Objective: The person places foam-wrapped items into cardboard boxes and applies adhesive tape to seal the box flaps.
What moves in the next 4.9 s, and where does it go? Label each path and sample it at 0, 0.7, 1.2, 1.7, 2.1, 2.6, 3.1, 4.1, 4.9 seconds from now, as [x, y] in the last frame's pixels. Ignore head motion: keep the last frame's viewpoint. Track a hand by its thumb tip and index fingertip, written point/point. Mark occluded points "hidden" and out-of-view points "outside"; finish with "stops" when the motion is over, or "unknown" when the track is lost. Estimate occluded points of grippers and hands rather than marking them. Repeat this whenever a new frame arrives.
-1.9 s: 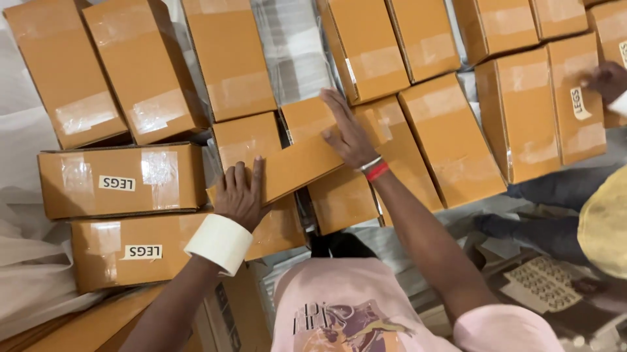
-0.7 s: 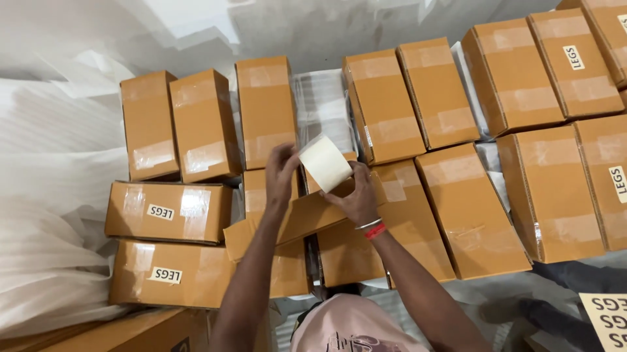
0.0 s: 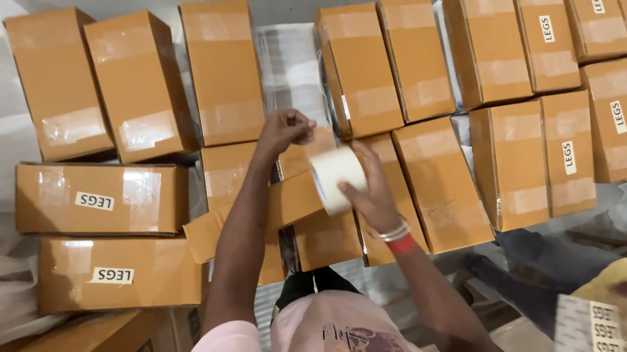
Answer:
brown cardboard box: [286, 202] [286, 202] [290, 203] [291, 203] [278, 212] [297, 201] [310, 211] [310, 211] [325, 185]
roll of clear adhesive tape: [338, 180] [351, 194] [354, 201] [352, 197] [351, 200] [351, 221] [343, 215] [346, 243] [347, 182]
left hand: [312, 124]/[310, 128] [325, 146]/[309, 131] [331, 162]/[324, 150] [342, 156]/[344, 168] [326, 221]/[301, 164] [323, 206]/[299, 167] [363, 216]/[361, 191] [341, 182]/[338, 181] [351, 137]/[329, 129]
right hand: [340, 182]/[355, 144] [348, 191]/[353, 174] [352, 201]/[361, 180] [349, 198]/[357, 177] [349, 196]/[356, 173] [349, 222]/[343, 219] [334, 202]/[333, 194] [342, 232]/[344, 234] [364, 173]/[365, 168]

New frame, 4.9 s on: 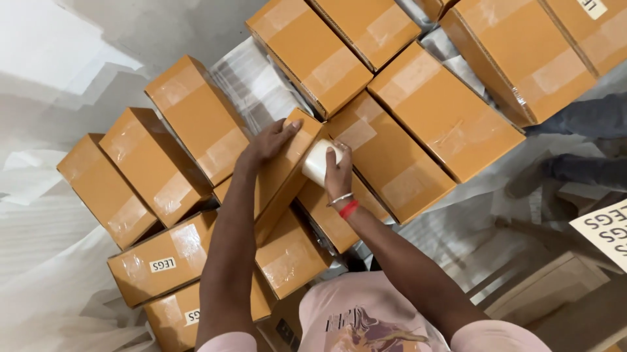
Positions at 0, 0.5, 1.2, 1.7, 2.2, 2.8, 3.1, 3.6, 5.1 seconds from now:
brown cardboard box: [274, 178] [275, 174] [277, 177] [274, 186] [270, 189] [237, 222] [237, 222] [237, 222] [286, 185]
roll of clear adhesive tape: [321, 162] [302, 200] [321, 171] [331, 181] [340, 225] [273, 298] [265, 279] [271, 278] [268, 267]
left hand: [297, 122]/[285, 123] [292, 123]/[287, 136] [286, 122]/[285, 124] [265, 136]/[264, 140] [271, 255]/[226, 221] [219, 249]/[225, 250] [259, 273]/[251, 263] [257, 279]/[244, 270] [244, 212]/[266, 209]
right hand: [330, 147]/[334, 142] [313, 180]/[310, 182] [330, 162]/[328, 157] [341, 165]/[334, 161] [340, 204]/[332, 206] [274, 307]/[256, 244] [273, 295]/[255, 237] [275, 259]/[272, 253] [263, 254]/[259, 249]

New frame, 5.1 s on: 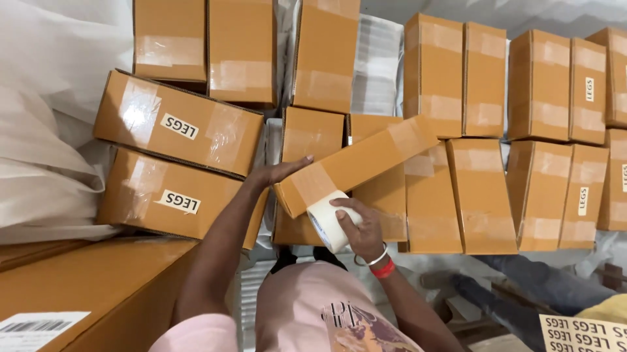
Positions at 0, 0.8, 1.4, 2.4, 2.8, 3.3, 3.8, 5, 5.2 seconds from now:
brown cardboard box: [357, 164] [366, 173] [364, 161] [356, 155] [356, 155] [364, 150] [363, 143] stops
roll of clear adhesive tape: [333, 221] [330, 238] [317, 224] [323, 246] [323, 280] [334, 256] [320, 198] [338, 199] [339, 216]
left hand: [311, 156]/[312, 166] [306, 223]/[286, 185] [301, 224]/[280, 178] [332, 227]/[329, 225] [321, 211]/[316, 213] [346, 189]/[345, 176] [348, 139]/[317, 139] [344, 133]/[317, 132] [339, 143]/[313, 143]
right hand: [339, 208]/[334, 201] [327, 231]/[325, 224] [311, 215]/[307, 211] [324, 227]/[321, 224] [323, 267]/[320, 265] [343, 251]/[340, 237] [325, 192]/[336, 185] [315, 209]/[314, 196] [322, 222]/[319, 211]

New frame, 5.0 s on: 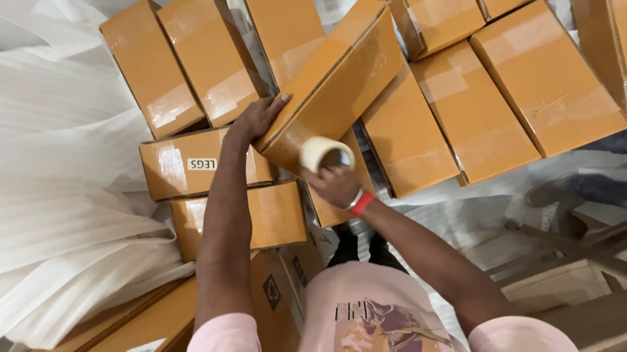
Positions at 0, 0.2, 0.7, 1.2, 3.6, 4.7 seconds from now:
brown cardboard box: [331, 86] [330, 91] [358, 122] [378, 153] outside outside
roll of clear adhesive tape: [327, 157] [340, 172] [355, 199] [413, 238] hidden [560, 184]
left hand: [288, 94]/[278, 105] [290, 106]/[281, 117] [308, 151]/[318, 146] [357, 174]/[349, 160] [394, 24]/outside [546, 164]/[544, 161]
right hand: [309, 178]/[301, 166] [325, 186]/[320, 177] [379, 180]/[366, 178] [423, 215]/[421, 219] unknown

